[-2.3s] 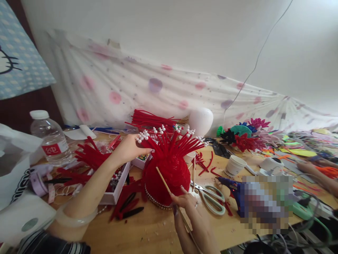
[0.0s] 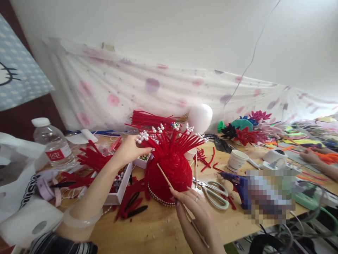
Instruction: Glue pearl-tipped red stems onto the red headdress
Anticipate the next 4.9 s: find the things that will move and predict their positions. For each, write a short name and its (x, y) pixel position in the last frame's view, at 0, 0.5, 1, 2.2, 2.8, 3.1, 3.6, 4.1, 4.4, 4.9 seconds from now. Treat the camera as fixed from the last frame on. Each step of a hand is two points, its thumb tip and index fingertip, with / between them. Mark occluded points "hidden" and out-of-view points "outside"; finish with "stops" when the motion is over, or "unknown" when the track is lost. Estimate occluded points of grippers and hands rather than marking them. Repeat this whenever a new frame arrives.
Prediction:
wooden stick: (181, 202) (182, 201) (182, 203) (183, 200) (185, 200) (190, 206) (186, 203) (190, 188) (206, 193) (205, 198)
right hand: (184, 206)/(176, 192) (184, 204)/(178, 190) (183, 207)/(176, 193) (183, 202)/(177, 188) (185, 203)/(179, 192) (188, 205)/(181, 196) (185, 204)/(177, 193) (203, 213)/(192, 205) (202, 192)/(197, 186) (180, 196)/(175, 189)

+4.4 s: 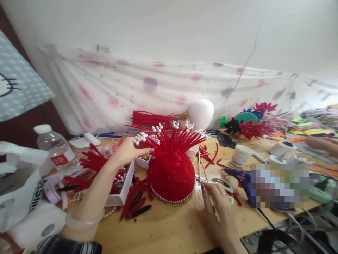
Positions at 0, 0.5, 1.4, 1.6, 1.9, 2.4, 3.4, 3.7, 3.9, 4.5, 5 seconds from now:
wooden stick: (209, 190) (208, 195) (205, 204) stops
blue hot glue gun: (243, 179) (243, 179) (243, 179) (243, 179) (243, 179) (251, 180) (248, 172) (245, 171) (225, 178) (193, 189) (183, 183)
red headdress with pearl-tipped stems: (172, 171) (175, 170) (177, 173) (179, 173) (177, 173) (176, 174) (179, 174) (177, 174) (177, 174) (175, 174) (172, 174)
left hand: (152, 150)/(150, 148) (152, 150)/(148, 150) (158, 153)/(158, 151) (160, 153)/(160, 151) (161, 153)/(160, 150) (161, 154)/(161, 151) (161, 153)/(160, 152) (161, 154)/(162, 152) (160, 153)/(161, 151) stops
right hand: (205, 190)/(200, 184) (182, 195)/(177, 188) (148, 203)/(148, 192) (161, 240)/(161, 222) (236, 189)/(243, 194) (250, 182)/(266, 187) (244, 184)/(246, 188) (233, 185)/(237, 181) (221, 190)/(220, 188) (187, 194)/(186, 197) (177, 184)/(184, 189)

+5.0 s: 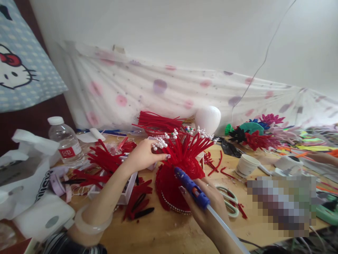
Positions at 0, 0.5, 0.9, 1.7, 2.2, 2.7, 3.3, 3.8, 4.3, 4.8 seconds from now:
blue hot glue gun: (192, 188) (187, 184) (188, 183) (190, 183) (191, 182) (191, 183) (225, 201) (238, 194) (245, 191) (245, 191)
red headdress with pearl-tipped stems: (180, 179) (173, 180) (171, 182) (171, 182) (173, 181) (173, 180) (176, 179) (183, 178) (187, 178) (189, 178)
left hand: (169, 155)/(168, 153) (169, 156)/(162, 157) (168, 156)/(164, 156) (168, 156)/(162, 157) (167, 156)/(161, 158) (167, 155)/(165, 157) (165, 156)/(164, 156) (165, 157)/(164, 156) (167, 156)/(166, 154) (169, 157)/(169, 153)
right hand: (184, 189)/(191, 195) (183, 185)/(191, 194) (182, 185)/(189, 192) (183, 186)/(189, 192) (181, 184)/(189, 190) (181, 183)/(187, 190) (207, 199)/(215, 211) unknown

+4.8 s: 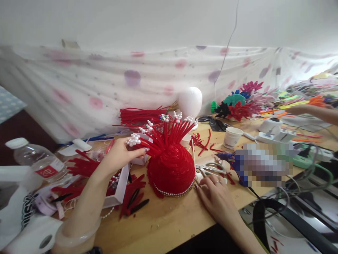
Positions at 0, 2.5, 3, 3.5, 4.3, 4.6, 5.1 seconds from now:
wooden stick: (198, 185) hidden (229, 177) (204, 161) (197, 157) (198, 157) (199, 161)
red headdress with pearl-tipped stems: (171, 164) (173, 163) (171, 163) (163, 164) (159, 165) stops

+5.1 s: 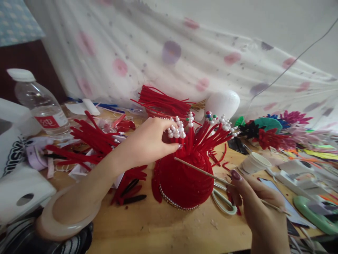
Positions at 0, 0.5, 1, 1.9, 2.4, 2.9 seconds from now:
wooden stick: (230, 185) (230, 182) (229, 182) (232, 183) (226, 188) (222, 187)
red headdress with pearl-tipped stems: (184, 172) (186, 172) (187, 172) (195, 174) stops
right hand: (231, 173)/(234, 197) (229, 173)/(232, 192) (229, 180)/(232, 192) (245, 189)/(241, 190) (229, 190)/(227, 189) (231, 192)/(222, 188)

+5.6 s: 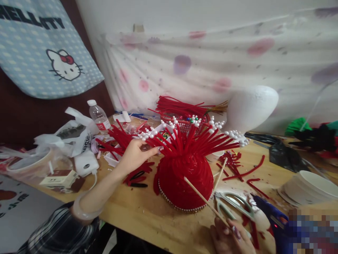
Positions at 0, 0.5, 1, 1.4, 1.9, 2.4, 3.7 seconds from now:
wooden stick: hidden hidden (213, 205) (220, 206) (204, 196) (194, 188) (192, 183)
red headdress with pearl-tipped stems: (184, 174) (179, 177) (171, 176) (168, 177) (169, 177) stops
left hand: (161, 148)/(159, 150) (162, 147)/(160, 150) (160, 145)/(162, 145) (159, 145)/(162, 141) (159, 145)/(162, 143) (160, 146)/(161, 144) (159, 146)/(154, 152)

